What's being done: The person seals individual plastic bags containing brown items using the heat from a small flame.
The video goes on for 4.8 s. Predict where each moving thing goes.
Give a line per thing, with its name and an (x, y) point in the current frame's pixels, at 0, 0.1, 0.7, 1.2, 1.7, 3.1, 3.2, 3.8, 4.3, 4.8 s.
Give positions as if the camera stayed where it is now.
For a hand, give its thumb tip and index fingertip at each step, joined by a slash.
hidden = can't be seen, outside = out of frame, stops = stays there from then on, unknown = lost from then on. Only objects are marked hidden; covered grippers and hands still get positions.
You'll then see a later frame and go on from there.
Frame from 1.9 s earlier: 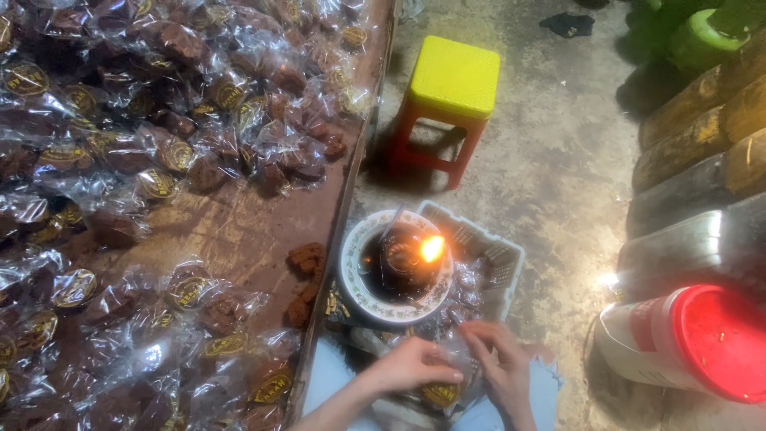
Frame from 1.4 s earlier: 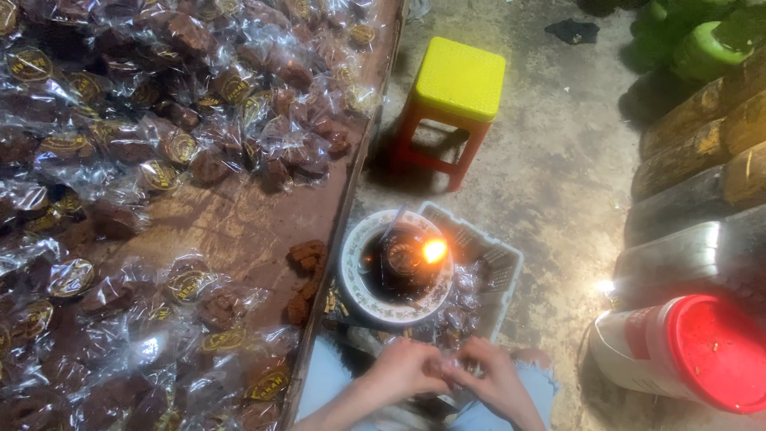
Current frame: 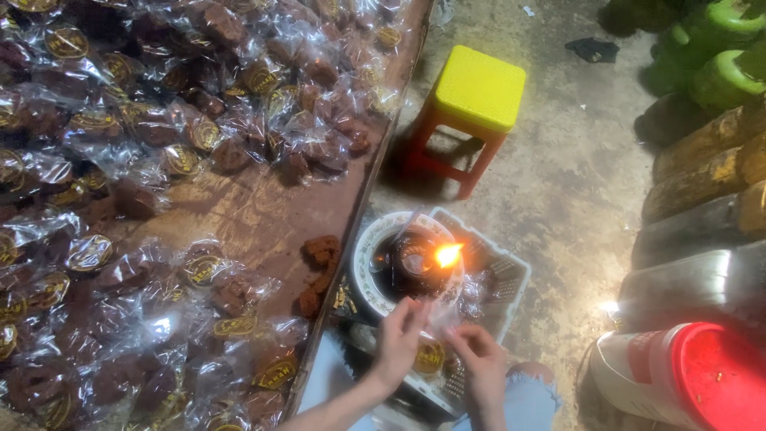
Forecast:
clear bag of brown pieces with gold label: (432, 344) (430, 341) (442, 296) (444, 334) hidden hidden hidden hidden hidden hidden
clear bag of brown pieces with gold label: (202, 267) (202, 267) (202, 267) (202, 267) (205, 263) (446, 338) (450, 346) (458, 339) (464, 329) (418, 338)
left hand: (428, 308)/(437, 315) (421, 303)/(428, 322) (438, 308)/(434, 299) (433, 341)/(449, 343) (226, 270)/(223, 248) (462, 354)/(468, 329) (455, 369)/(471, 345) (460, 365)/(470, 342) (453, 354)/(468, 311) (444, 324)/(433, 286)
right hand: (451, 337)/(452, 336) (449, 336)/(463, 325) (450, 277)/(442, 279) (459, 328)/(476, 319) (486, 365)/(479, 351) (474, 378)/(490, 334) (459, 356)/(472, 322) (478, 349)/(484, 310) (494, 335)/(498, 302) (426, 329)/(423, 321)

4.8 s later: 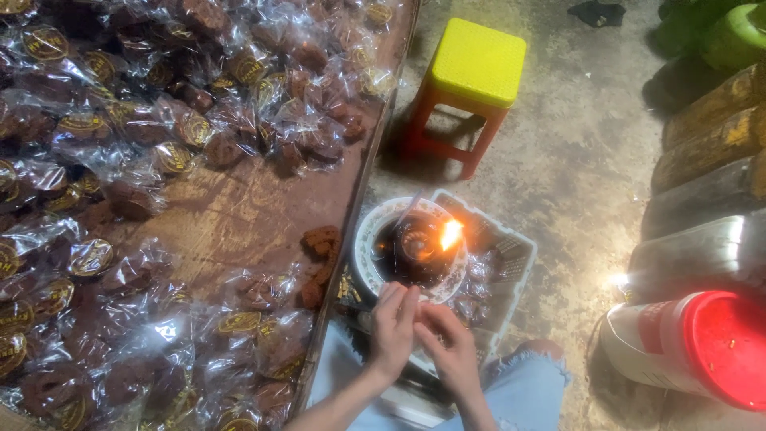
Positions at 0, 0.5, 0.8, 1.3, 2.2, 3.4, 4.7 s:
clear bag of brown pieces with gold label: (415, 323) (436, 285) (430, 305) (493, 315) hidden hidden hidden
clear bag of brown pieces with gold label: hidden hidden hidden hidden (439, 332) (437, 296) hidden
clear bag of brown pieces with gold label: (260, 289) (260, 289) (260, 289) (260, 289) (260, 289) (260, 289) (417, 331)
left hand: (442, 308)/(429, 270) (431, 290)/(425, 270) (426, 315)/(440, 300) (331, 325)/(320, 298) (438, 290)/(437, 292) (429, 304)/(437, 289) (381, 323)/(400, 315)
right hand: (424, 313)/(421, 305) (452, 267)/(442, 267) (445, 298)/(448, 298) (512, 319)/(516, 308) (431, 335)/(479, 284) (445, 289)/(445, 288) (452, 320)/(408, 314)

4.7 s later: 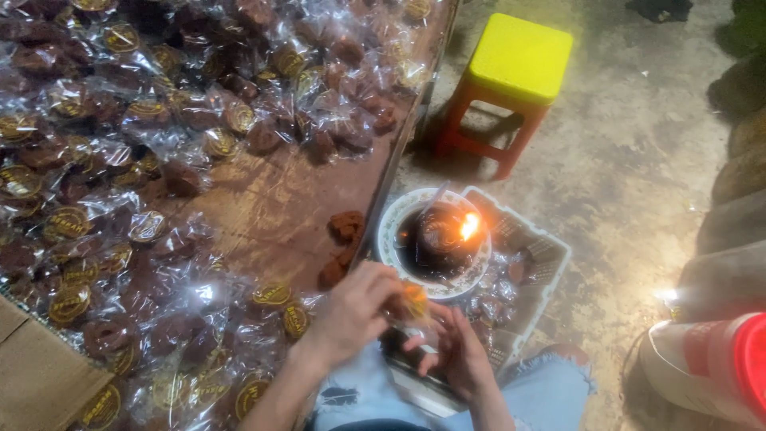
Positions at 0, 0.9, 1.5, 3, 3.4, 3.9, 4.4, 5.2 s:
clear bag of brown pieces with gold label: (407, 305) (444, 317) (429, 293) hidden hidden hidden hidden hidden
clear bag of brown pieces with gold label: (186, 241) (186, 241) (186, 241) (185, 243) (211, 258) (451, 309) (484, 315) (513, 338)
left hand: (384, 303)/(401, 296) (436, 278)/(444, 294) (430, 269)/(437, 259) (226, 254)/(204, 236) (263, 290)/(228, 276) (457, 270)/(450, 280) (482, 348)/(498, 291) (490, 327)/(508, 319)
right hand: (457, 308)/(417, 301) (455, 302)/(467, 301) (429, 298)/(418, 299) (520, 318)/(512, 307) (496, 319)/(486, 313) (461, 338)/(454, 295) (519, 308)/(507, 305) (529, 324)/(540, 305)

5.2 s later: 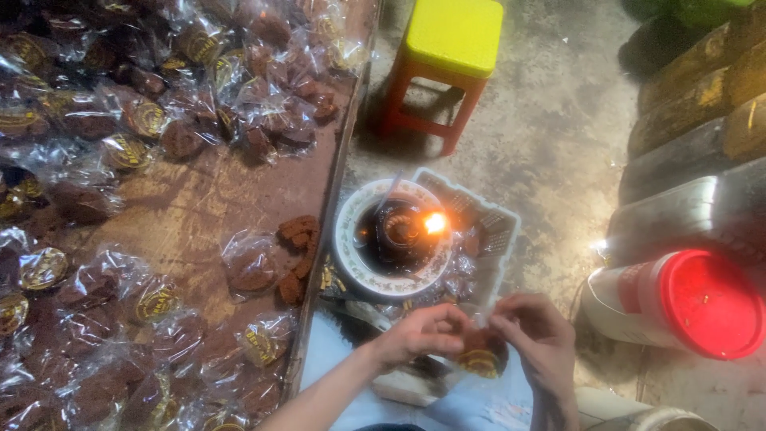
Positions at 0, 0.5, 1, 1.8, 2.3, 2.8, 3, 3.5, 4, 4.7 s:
clear bag of brown pieces with gold label: (481, 347) (462, 334) (408, 302) (434, 283) (456, 329) hidden hidden hidden hidden hidden
clear bag of brown pieces with gold label: (251, 265) (251, 265) (251, 265) (251, 265) (251, 265) (252, 254) (323, 239) (440, 328) (427, 296) (437, 319)
left hand: (458, 343)/(475, 327) (464, 344)/(466, 326) (393, 276)/(412, 285) (434, 303)/(430, 271) (441, 345)/(461, 313) (264, 265)/(249, 236) (323, 264)/(307, 235) (424, 301)/(435, 320) (411, 285)/(396, 259) (433, 319)/(444, 322)
right hand: (495, 328)/(505, 307) (499, 308)/(525, 261) (419, 313)/(426, 288) (439, 264)/(433, 264) (475, 300)/(466, 303) (463, 327)/(453, 321) (448, 338)/(436, 333) (456, 323)/(466, 313) (430, 288)/(422, 284) (440, 300)/(454, 283)

